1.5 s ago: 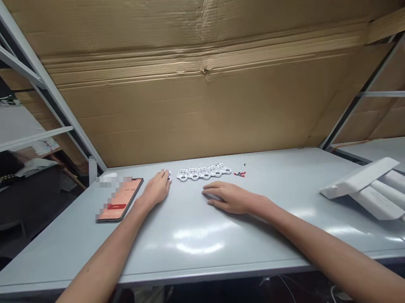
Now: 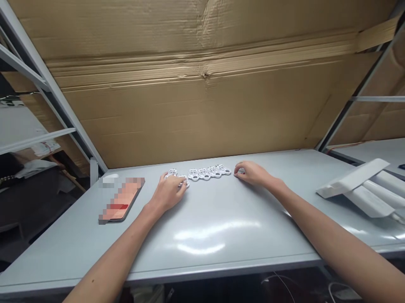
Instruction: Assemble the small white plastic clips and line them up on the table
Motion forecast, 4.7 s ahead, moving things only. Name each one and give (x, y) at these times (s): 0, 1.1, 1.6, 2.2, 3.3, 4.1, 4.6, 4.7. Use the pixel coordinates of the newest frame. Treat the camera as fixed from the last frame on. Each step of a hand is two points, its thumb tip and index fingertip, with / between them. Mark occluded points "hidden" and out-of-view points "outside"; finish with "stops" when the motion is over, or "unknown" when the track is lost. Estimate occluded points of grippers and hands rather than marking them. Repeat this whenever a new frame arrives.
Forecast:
white plastic clip: (184, 181) (185, 185) (201, 193) (205, 193) (204, 193) (184, 182) (180, 178) (181, 178)
small red insert: hidden (232, 162) (219, 168) (212, 178) (206, 189) hidden hidden hidden
left hand: (185, 182)/(188, 186) (188, 189)/(186, 185) (204, 198)/(206, 188) (203, 197)/(203, 189) (200, 196)/(203, 189) (186, 188)/(184, 179) (182, 184)/(179, 173) (182, 182)/(179, 172)
right hand: (238, 175)/(235, 177) (232, 159)/(230, 162) (220, 169)/(217, 171) (214, 176)/(211, 180) (214, 195)/(204, 198) (209, 199)/(201, 196) stops

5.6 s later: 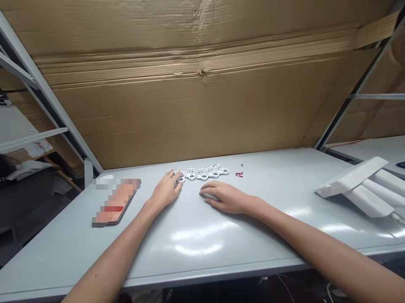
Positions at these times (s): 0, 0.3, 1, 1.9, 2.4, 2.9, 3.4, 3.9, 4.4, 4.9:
white plastic clip: (192, 174) (192, 174) (193, 181) (205, 196) stops
small red insert: hidden hidden (239, 173) (216, 172) (213, 177) (210, 179) (209, 179) (212, 177) stops
left hand: (182, 182)/(181, 173) (186, 184)/(182, 174) (195, 192)/(199, 189) (201, 198)/(207, 193) (201, 199)/(207, 191) (202, 199)/(202, 191) stops
right hand: (206, 200)/(199, 199) (207, 199)/(200, 198) (239, 175)/(237, 175) (217, 171)/(215, 173) (216, 175)/(214, 175) (213, 179)/(209, 178) (213, 179)/(210, 178) (212, 180)/(211, 174) (214, 174)/(211, 176) (212, 176)/(211, 178)

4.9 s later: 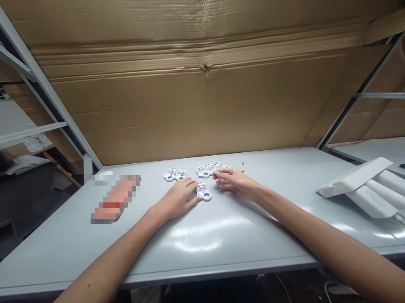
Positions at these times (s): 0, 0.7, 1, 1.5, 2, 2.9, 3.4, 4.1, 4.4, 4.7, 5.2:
white plastic clip: (204, 192) (204, 192) (204, 193) (205, 193) (204, 193) (194, 180) (193, 177) (192, 176) stops
small red insert: (215, 174) (209, 181) (205, 186) (207, 189) hidden hidden hidden hidden hidden hidden hidden
left hand: (202, 196)/(202, 190) (202, 197)/(202, 190) (203, 198)/(201, 192) (203, 198)/(202, 192) (202, 200)/(203, 190) (197, 201)/(198, 185) (197, 194)/(197, 180) stops
right hand: (213, 173)/(212, 176) (211, 180)/(207, 181) (208, 186)/(205, 188) (209, 191)/(204, 193) (211, 194)/(204, 193) (212, 193)/(206, 191) (211, 193)/(206, 190) (212, 192)/(207, 190) (212, 193)/(206, 190) (208, 192)/(203, 178) (209, 195)/(202, 187)

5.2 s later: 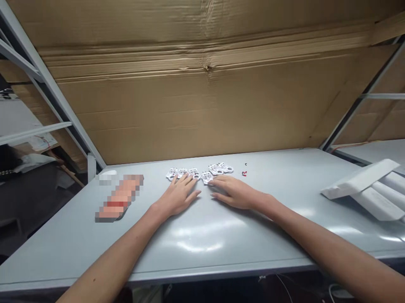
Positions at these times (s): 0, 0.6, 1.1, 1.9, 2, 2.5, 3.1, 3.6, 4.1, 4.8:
white plastic clip: (207, 178) (205, 187) (206, 189) (211, 191) (210, 191) (208, 191) (209, 192) (209, 192) (208, 193) (206, 189)
small red insert: hidden hidden (243, 172) (217, 173) (217, 174) (217, 175) (215, 179) (213, 181) (210, 189) hidden
left hand: (200, 192)/(199, 180) (202, 195)/(202, 181) (202, 198)/(203, 183) (209, 208)/(215, 198) (208, 205)/(213, 198) (208, 198)/(205, 184) (205, 198)/(206, 187) (205, 197)/(206, 186) (206, 198)/(205, 187) (204, 194)/(199, 176)
right hand: (212, 195)/(205, 187) (235, 173)/(230, 172) (243, 173)/(242, 174) (217, 173)/(214, 175) (217, 170)/(215, 174) (219, 172)/(217, 174) (214, 177)/(215, 183) (214, 180)/(211, 183) (211, 190)/(208, 192) (211, 196)/(205, 186)

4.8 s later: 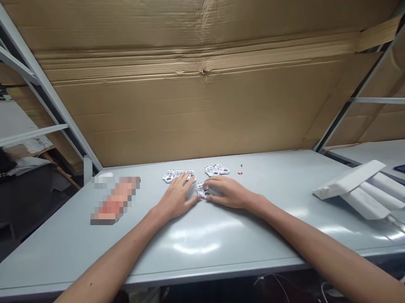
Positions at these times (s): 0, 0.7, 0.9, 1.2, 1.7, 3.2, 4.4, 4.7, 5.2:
white plastic clip: (202, 190) (200, 183) (202, 178) (202, 177) stops
white plastic clip: (211, 171) (211, 171) (211, 171) (211, 171) (211, 171) (215, 179) (203, 195) stops
small red insert: (240, 173) (240, 173) (240, 173) (240, 173) (240, 173) hidden (238, 173) (221, 169) (207, 177)
left hand: (200, 196)/(196, 178) (198, 193)/(196, 182) (198, 194)/(196, 182) (198, 194)/(196, 181) (198, 195)/(196, 182) (197, 196)/(196, 183) (197, 192)/(197, 184) stops
right hand: (207, 198)/(202, 188) (206, 193)/(197, 189) (204, 194)/(198, 185) (205, 195)/(199, 184) (202, 200)/(197, 185) (214, 188)/(209, 175) (238, 173)/(237, 175) (220, 168)/(218, 170) (213, 174)/(206, 176)

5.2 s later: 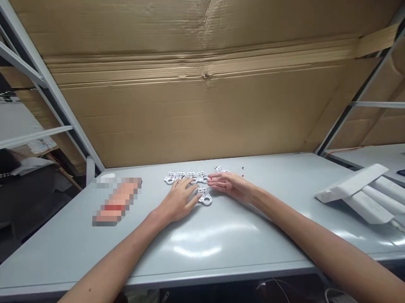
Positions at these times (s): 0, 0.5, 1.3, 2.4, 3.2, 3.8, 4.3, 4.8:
white plastic clip: (204, 197) (205, 197) (205, 197) (205, 196) (214, 177) stops
small red insert: (209, 178) (209, 182) (206, 191) hidden hidden hidden hidden hidden
left hand: (199, 195)/(201, 188) (201, 199)/(201, 190) (201, 203)/(202, 190) (200, 197)/(198, 183) (197, 193)/(197, 185) (198, 195)/(198, 188) (196, 194)/(195, 187) (193, 190)/(192, 185)
right hand: (214, 176)/(208, 178) (210, 181)/(208, 184) (207, 193)/(205, 195) (207, 205)/(199, 194) (218, 181)/(211, 177) (214, 188)/(209, 182) (223, 180)/(216, 169) (229, 180)/(222, 168)

